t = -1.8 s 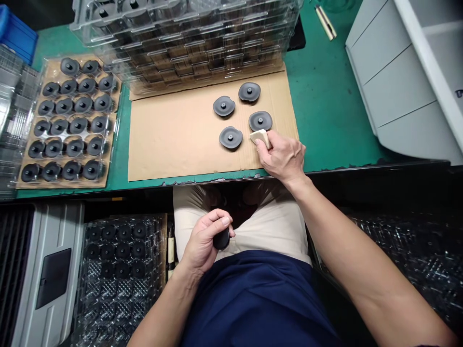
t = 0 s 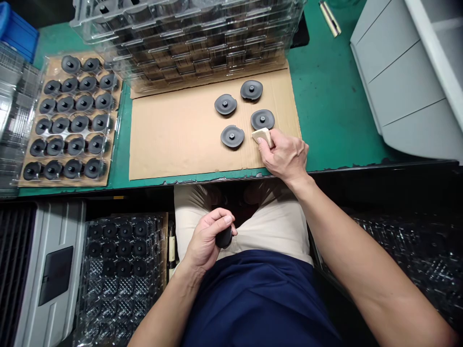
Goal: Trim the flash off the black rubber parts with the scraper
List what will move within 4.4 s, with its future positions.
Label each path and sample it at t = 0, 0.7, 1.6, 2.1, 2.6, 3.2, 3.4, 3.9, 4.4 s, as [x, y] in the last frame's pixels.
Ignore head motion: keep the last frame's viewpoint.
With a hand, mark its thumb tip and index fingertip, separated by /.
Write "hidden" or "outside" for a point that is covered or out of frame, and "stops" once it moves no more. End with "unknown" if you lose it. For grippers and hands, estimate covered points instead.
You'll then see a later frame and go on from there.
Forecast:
black oval rubber part: [224, 234] [230, 222] [226, 221] [216, 223] [211, 233] [207, 224] [216, 232] [212, 226] [187, 229]
left hand: [235, 216]/[232, 220] [231, 216]/[229, 200] [236, 225]/[224, 197] [218, 212]/[219, 202] [206, 242]/[196, 251] [208, 231]/[196, 231] [210, 229]/[204, 207] [203, 228]/[209, 208] [170, 233]/[188, 212]

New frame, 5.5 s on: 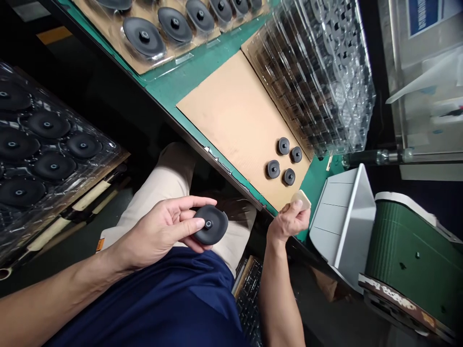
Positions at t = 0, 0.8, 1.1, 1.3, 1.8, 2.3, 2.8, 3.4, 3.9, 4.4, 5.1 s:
black oval rubber part: [210, 225] [228, 245] [231, 242] [228, 236] [230, 243] [226, 239] [228, 240] [223, 233] [224, 230] [221, 227] [221, 225]
cream scraper block: [301, 201] [255, 245] [258, 246] [238, 273] [254, 226] [252, 235] [254, 244] [255, 245] [258, 245] [255, 245] [253, 243]
left hand: [213, 221]/[215, 203] [234, 242]/[231, 223] [238, 239]/[233, 220] [236, 233]/[230, 215] [236, 241]/[236, 225] [230, 235]/[236, 224] [233, 235]/[236, 222] [229, 228]/[228, 213] [230, 228]/[226, 212] [227, 224]/[224, 210] [225, 222]/[224, 209]
right hand: [299, 202]/[289, 209] [251, 251]/[245, 245] [255, 253]/[249, 242] [241, 279]/[236, 280] [252, 230]/[247, 223] [242, 252]/[255, 236] [246, 254]/[272, 237] [251, 252]/[265, 227] [255, 253]/[268, 229] [253, 252]/[263, 228] [251, 251]/[260, 227]

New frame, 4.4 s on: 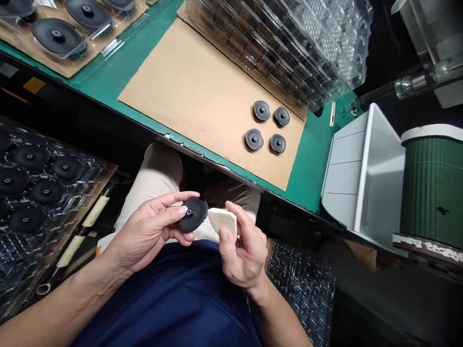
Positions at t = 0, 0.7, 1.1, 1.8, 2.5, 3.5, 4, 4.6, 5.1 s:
black oval rubber part: [191, 214] [190, 212] [197, 220] [194, 214] [191, 210] [193, 209] [206, 219] [189, 214] [179, 211]
cream scraper block: [223, 224] [221, 223] [224, 215] [218, 215] [213, 220] [217, 209] hidden hidden [222, 206]
left hand: [192, 209]/[196, 196] [190, 208]/[195, 195] [197, 213]/[201, 201] [196, 209]/[202, 197] [191, 206]/[196, 194] [192, 204]/[194, 189] [202, 235]/[210, 199] [200, 242]/[201, 190] [180, 219]/[190, 187]
right hand: [223, 232]/[227, 204] [222, 231]/[226, 204] [224, 221]/[227, 199] [218, 221]/[217, 197] [212, 226]/[216, 198] [216, 221]/[207, 216] [215, 216]/[212, 229] unknown

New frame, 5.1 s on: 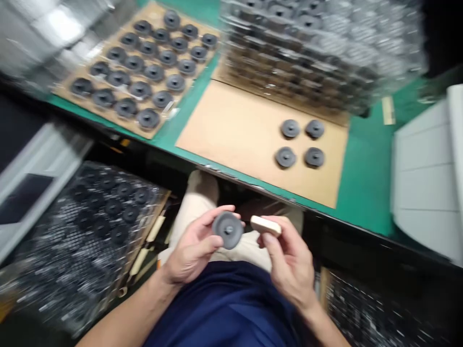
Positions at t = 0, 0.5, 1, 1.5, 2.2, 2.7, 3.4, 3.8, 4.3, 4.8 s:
black oval rubber part: [228, 230] [240, 237] [240, 242] [237, 244] [223, 223] [219, 221] [214, 222] [210, 228] [215, 241] [216, 228]
cream scraper block: [265, 227] [259, 256] [255, 260] [256, 243] [240, 242] [234, 238] [226, 242] [234, 229] [232, 235] [234, 231]
left hand: [230, 237]/[234, 208] [233, 234]/[239, 213] [235, 225]/[244, 221] [233, 226]/[245, 224] [212, 215]/[225, 205] [208, 222]/[214, 197] [211, 240]/[210, 201] [202, 234]/[210, 203] [206, 224]/[227, 220] [203, 220]/[219, 206]
right hand: [270, 235]/[262, 224] [265, 261]/[256, 252] [267, 261]/[256, 257] [259, 252]/[255, 251] [247, 242]/[242, 238] [237, 237]/[236, 236] [229, 246]/[228, 243] [237, 240]/[233, 237] [236, 245]/[233, 237] [233, 241]/[238, 247]

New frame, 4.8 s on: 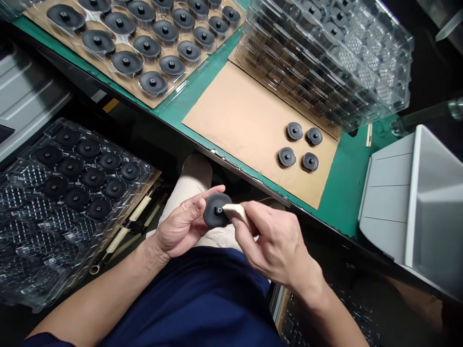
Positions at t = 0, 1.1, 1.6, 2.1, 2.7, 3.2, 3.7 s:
black oval rubber part: [218, 210] [227, 213] [240, 218] [247, 216] [246, 220] [214, 202] [199, 194]
cream scraper block: [237, 214] [306, 182] [305, 181] [305, 182] [304, 182] [304, 184] hidden
left hand: [207, 200]/[221, 190] [233, 209]/[233, 195] [248, 205]/[248, 203] [234, 224]/[247, 225] [231, 233]/[243, 235] [210, 202]/[217, 199] [196, 186]/[203, 185]
right hand: [235, 223]/[239, 229] [306, 183]/[310, 194] [304, 183]/[304, 192] [303, 184]/[303, 192] [303, 183]/[303, 192] [300, 185]/[305, 195] unknown

